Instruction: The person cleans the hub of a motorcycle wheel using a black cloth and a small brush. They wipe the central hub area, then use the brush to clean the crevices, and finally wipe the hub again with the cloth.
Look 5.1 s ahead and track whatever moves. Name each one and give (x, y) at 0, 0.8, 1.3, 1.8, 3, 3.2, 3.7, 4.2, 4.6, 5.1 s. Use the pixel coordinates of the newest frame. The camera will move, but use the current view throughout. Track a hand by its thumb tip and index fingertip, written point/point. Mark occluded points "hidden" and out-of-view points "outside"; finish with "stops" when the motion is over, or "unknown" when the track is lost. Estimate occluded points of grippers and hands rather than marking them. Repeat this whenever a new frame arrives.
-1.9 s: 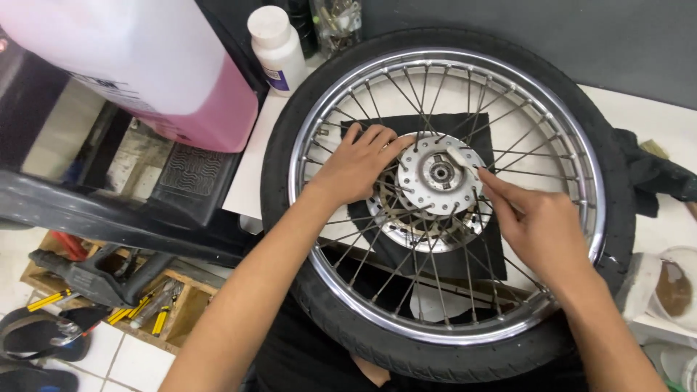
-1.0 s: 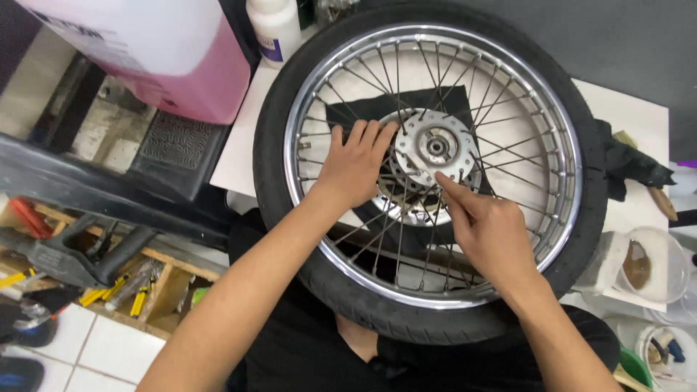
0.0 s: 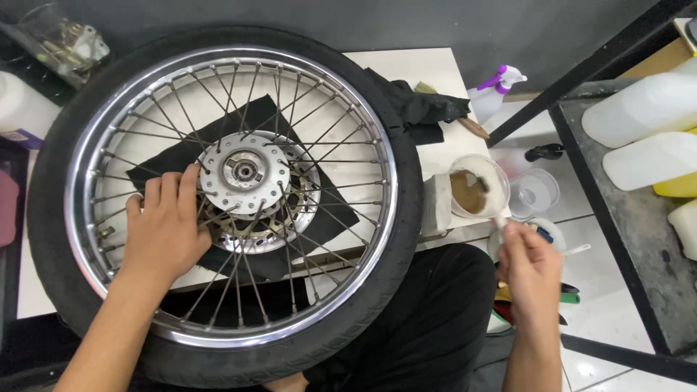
small white toothbrush: (502, 226) (485, 203) stops
crumpled black wiping cloth: (423, 109) (423, 109) (424, 67) (427, 10) (244, 159) (246, 161) (245, 144) (234, 144) (241, 149) (255, 240)
left hand: (200, 231)/(193, 167) (204, 233)/(184, 171) (208, 234)/(193, 174) (198, 238)/(187, 174) (195, 228)/(192, 171) (197, 229)/(192, 171) (199, 230)/(193, 170) (207, 235)/(193, 170) (212, 233)/(192, 170) (225, 229)/(198, 167)
right hand: (509, 227)/(494, 224) (445, 136)/(448, 98) (411, 29)/(425, 28) (466, 44)/(466, 39) (240, 202)/(225, 185) (256, 180)/(228, 177) (279, 140)/(266, 128) (280, 162)/(236, 158) (287, 163)/(254, 150) (299, 274)/(282, 258)

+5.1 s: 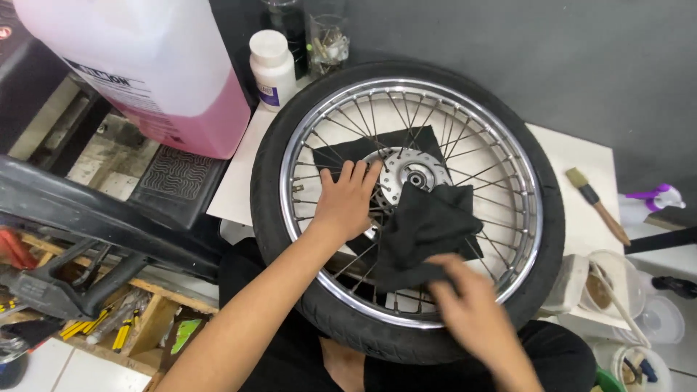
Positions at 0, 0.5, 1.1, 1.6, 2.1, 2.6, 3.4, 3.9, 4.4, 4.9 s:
crumpled black wiping cloth: (425, 234) (448, 149) (423, 172) (411, 145) (433, 195) (498, 181) (457, 204) (452, 200) (454, 198) (461, 206)
left hand: (371, 216)/(379, 160) (366, 215)/(379, 162) (368, 216)/(359, 153) (372, 216)/(350, 160) stops
right hand: (440, 279)/(427, 259) (420, 172)/(407, 154) (436, 236)/(433, 209) (407, 160)/(403, 149) (449, 245)/(440, 219) (507, 178)/(504, 150) (420, 250)/(401, 219) (443, 227)/(430, 193) (422, 235)/(404, 204) (443, 236)/(434, 199)

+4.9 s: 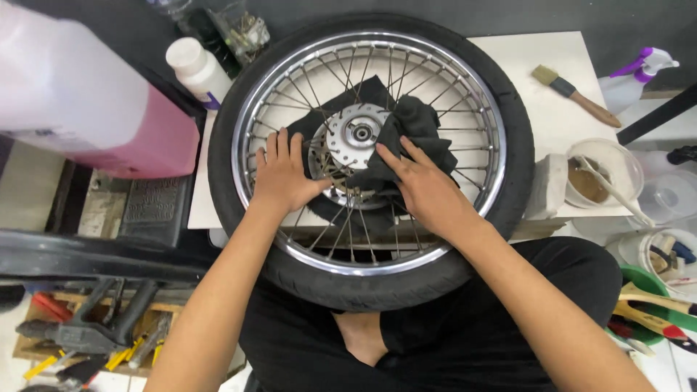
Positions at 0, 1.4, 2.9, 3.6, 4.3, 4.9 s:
crumpled black wiping cloth: (408, 144) (408, 143) (392, 121) (380, 133) (372, 127) (424, 131)
right hand: (402, 179)/(379, 146) (398, 179)/(383, 157) (398, 148)/(382, 121) (385, 120)/(378, 115) (375, 116)/(366, 110) (440, 134)/(431, 122)

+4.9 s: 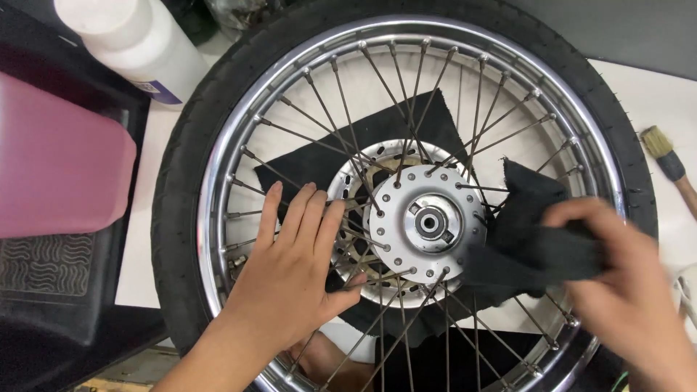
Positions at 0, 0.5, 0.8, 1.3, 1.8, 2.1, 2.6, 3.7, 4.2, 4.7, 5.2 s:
crumpled black wiping cloth: (528, 242) (491, 227) (490, 211) (488, 205) (491, 206) (472, 208) (461, 212) (467, 208) (483, 209) (458, 213) (567, 203)
left hand: (368, 292)/(339, 203) (363, 295)/(340, 206) (367, 283)/(343, 210) (366, 279)/(345, 211) (372, 286)/(345, 211) (365, 292)/(340, 207) (368, 284)/(338, 204) (376, 273)/(381, 165) (380, 270)/(376, 168) (369, 272)/(380, 167) (386, 275)/(374, 169)
right hand: (560, 261)/(546, 233) (468, 276)/(453, 211) (461, 267)/(431, 207) (462, 224)/(436, 195) (469, 222)/(462, 199) (445, 266)/(426, 215) (470, 248)/(426, 206) (471, 254)/(424, 212) (516, 213)/(493, 175) (436, 250)/(411, 198) (635, 168)/(587, 166)

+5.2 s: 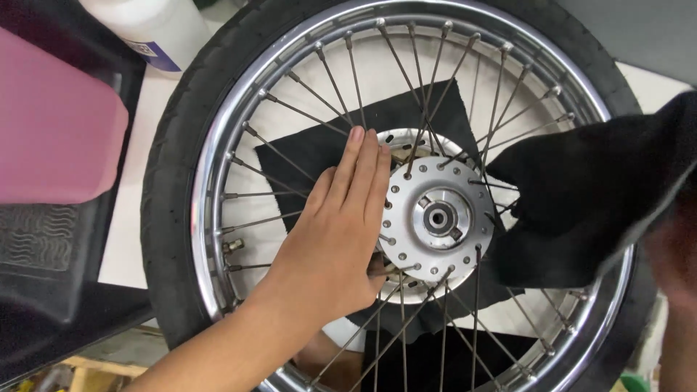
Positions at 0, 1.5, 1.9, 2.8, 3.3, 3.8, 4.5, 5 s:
small white toothbrush: hidden outside outside outside outside outside (484, 247) (491, 238)
crumpled black wiping cloth: (588, 201) (540, 174) (540, 174) (694, 174) (662, 174) stops
left hand: (389, 265)/(387, 153) (388, 280)/(403, 151) (378, 280)/(385, 155) (377, 280)/(380, 152) (395, 232)/(393, 150) (388, 274)/(406, 157) (361, 256)/(377, 154) (361, 254)/(376, 159)
right hand: (671, 169)/(613, 164) (547, 276)/(620, 201) outside outside outside outside (556, 270)/(504, 235) (565, 257)/(512, 231)

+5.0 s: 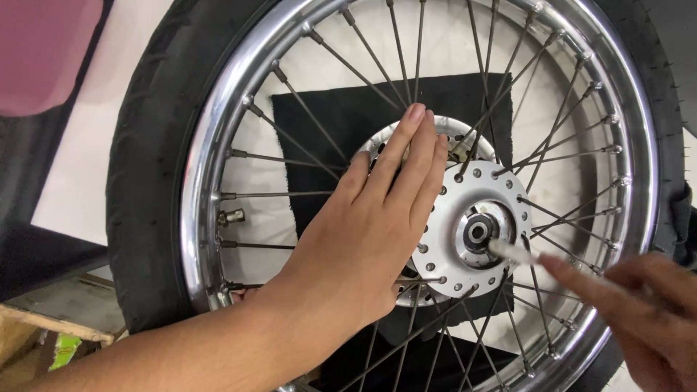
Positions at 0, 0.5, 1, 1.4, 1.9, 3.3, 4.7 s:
small white toothbrush: (527, 258) (529, 253) (529, 249) (500, 234) (502, 232) (502, 235) (496, 230)
left hand: (381, 248)/(441, 145) (391, 252)/(442, 141) (401, 260)/(444, 140) (395, 259)/(449, 140) (406, 266)/(453, 139) (398, 276)/(460, 142) (405, 274)/(466, 144)
right hand: (593, 292)/(550, 256) (592, 295)/(547, 255) (575, 286)/(549, 253) (516, 280)/(504, 243) (512, 278)/(511, 238) (516, 283)/(517, 238) (519, 287)/(503, 239)

